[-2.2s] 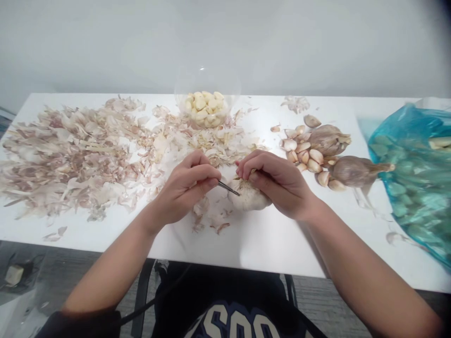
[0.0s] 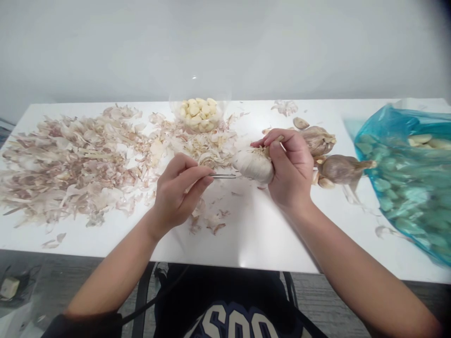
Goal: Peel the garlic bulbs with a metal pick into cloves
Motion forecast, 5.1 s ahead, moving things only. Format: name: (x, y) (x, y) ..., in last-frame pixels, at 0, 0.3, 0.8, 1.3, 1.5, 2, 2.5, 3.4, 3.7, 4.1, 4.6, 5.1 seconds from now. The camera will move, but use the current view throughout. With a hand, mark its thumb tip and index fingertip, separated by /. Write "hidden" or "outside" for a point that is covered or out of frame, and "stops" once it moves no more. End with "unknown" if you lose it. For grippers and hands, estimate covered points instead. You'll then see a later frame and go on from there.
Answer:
white garlic bulb: (254, 165) (253, 165) (253, 165) (252, 165) (252, 165) (249, 166) (280, 148) (251, 186) (250, 191) stops
metal tweezer-like pick: (219, 176) (223, 176) (224, 175) (225, 176) (225, 175) (221, 175) (206, 163) (224, 181) (227, 186) stops
left hand: (209, 176)/(215, 175) (214, 177)/(220, 175) (216, 177)/(221, 177) (216, 177)/(221, 176) (217, 177)/(222, 177) (215, 178)/(218, 180) (197, 167)/(201, 170) (212, 179)/(220, 178) (215, 183)/(223, 184) (217, 183)/(224, 185) stops
right hand: (273, 141)/(266, 145) (270, 142)/(265, 147) (270, 142)/(265, 146) (270, 142)/(264, 147) (269, 143)/(263, 147) (266, 142)/(260, 148) (311, 123)/(300, 134) (259, 163)/(251, 168) (255, 173)/(248, 175) (255, 175)/(247, 179) (254, 177)/(243, 183) (255, 176)/(243, 183)

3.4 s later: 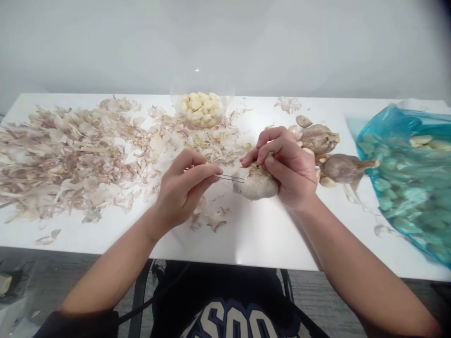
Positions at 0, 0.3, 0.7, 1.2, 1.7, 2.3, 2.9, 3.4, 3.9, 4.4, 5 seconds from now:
white garlic bulb: (256, 183) (254, 189) (254, 190) (254, 191) (254, 191) (255, 188) (256, 188) (255, 188) (255, 188) (257, 184) (270, 166)
metal tweezer-like pick: (227, 177) (230, 183) (231, 184) (231, 185) (230, 186) (229, 184) (230, 184) (230, 185) (230, 186) (229, 192) (229, 190)
left hand: (214, 176)/(223, 174) (218, 179)/(226, 181) (220, 180)/(227, 182) (220, 181)/(227, 183) (219, 180)/(226, 185) (219, 180)/(228, 180) (220, 181)/(227, 182) (222, 182)/(227, 184) (221, 180)/(226, 185) (222, 186)/(225, 192) (220, 185)/(221, 191)
right hand: (265, 159)/(256, 164) (261, 169)/(253, 172) (260, 172)/(251, 176) (259, 173)/(247, 180) (259, 173)/(248, 180) (262, 171)/(252, 175) (259, 173)/(252, 179) (259, 174)/(253, 180) (258, 174)/(250, 179) (264, 167)/(256, 173) (289, 136)/(278, 149)

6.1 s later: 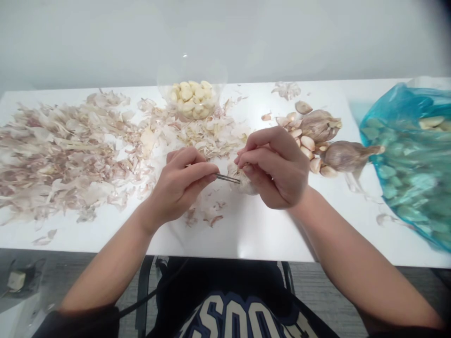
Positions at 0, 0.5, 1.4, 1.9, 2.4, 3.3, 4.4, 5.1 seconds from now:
white garlic bulb: (247, 177) (247, 177) (250, 166) (248, 170) (249, 166) stops
metal tweezer-like pick: (223, 177) (224, 178) (223, 176) (228, 173) (228, 177) (227, 167) (233, 176) (233, 171)
left hand: (212, 174)/(219, 175) (213, 174)/(217, 178) (212, 175)/(217, 177) (216, 172)/(222, 173) (217, 175)/(220, 180) (215, 169)/(223, 167) (222, 174)/(226, 176) (220, 171)/(228, 170)
right hand: (248, 164)/(240, 171) (249, 162)/(239, 168) (263, 147)/(249, 152) (260, 150)/(245, 154) (261, 146)/(248, 152) (264, 146)/(249, 150) (263, 149)/(248, 153) (268, 144)/(251, 148)

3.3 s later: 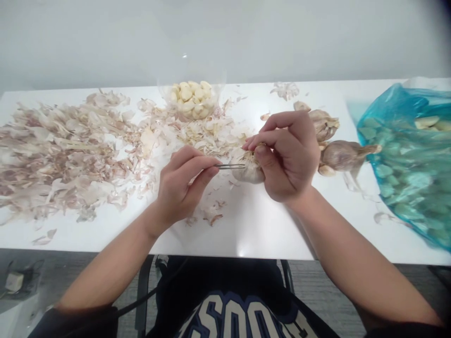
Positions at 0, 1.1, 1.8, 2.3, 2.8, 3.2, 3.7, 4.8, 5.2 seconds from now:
white garlic bulb: (249, 166) (247, 167) (249, 165) (249, 165) (250, 165) (252, 162) (254, 160) (253, 161) (258, 156)
metal tweezer-like pick: (226, 166) (232, 175) (232, 170) (232, 169) (233, 171) (235, 181) (232, 176) (236, 176) (237, 181)
left hand: (215, 168)/(222, 166) (221, 173)/(226, 176) (219, 171)/(227, 169) (221, 169)/(229, 168) (223, 171)/(228, 172) (225, 179)/(229, 182) (221, 177)/(229, 176) (221, 175)/(229, 179) (222, 180)/(230, 181)
right hand: (262, 146)/(248, 150) (262, 148)/(247, 152) (267, 143)/(250, 147) (264, 145)/(248, 147) (262, 147)/(247, 147) (269, 139)/(255, 144) (271, 138)/(256, 143) (269, 136)/(255, 143) (281, 129)/(261, 138)

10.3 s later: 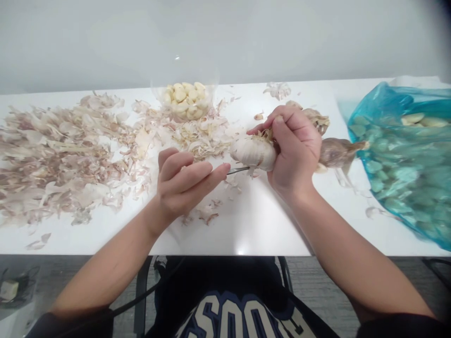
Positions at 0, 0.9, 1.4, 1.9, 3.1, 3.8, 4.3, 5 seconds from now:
white garlic bulb: (254, 151) (254, 152) (252, 153) (251, 154) (236, 171) (226, 170) (232, 166) (231, 166)
metal tweezer-like pick: (233, 171) (233, 172) (236, 170) (235, 177) (209, 170) (208, 160) (224, 157) (229, 155)
left hand: (217, 168)/(227, 173) (215, 171)/(225, 175) (215, 169)/(234, 173) (225, 174)/(227, 186) (198, 167)/(206, 165) (196, 163)/(203, 162) (217, 152)/(215, 157) (220, 144)/(216, 153)
right hand: (276, 119)/(263, 129) (275, 119)/(262, 132) (273, 119)/(260, 132) (275, 117)/(259, 131) (237, 156)/(230, 166) (232, 153)/(224, 163) (234, 146)/(223, 154) (234, 144)/(223, 154)

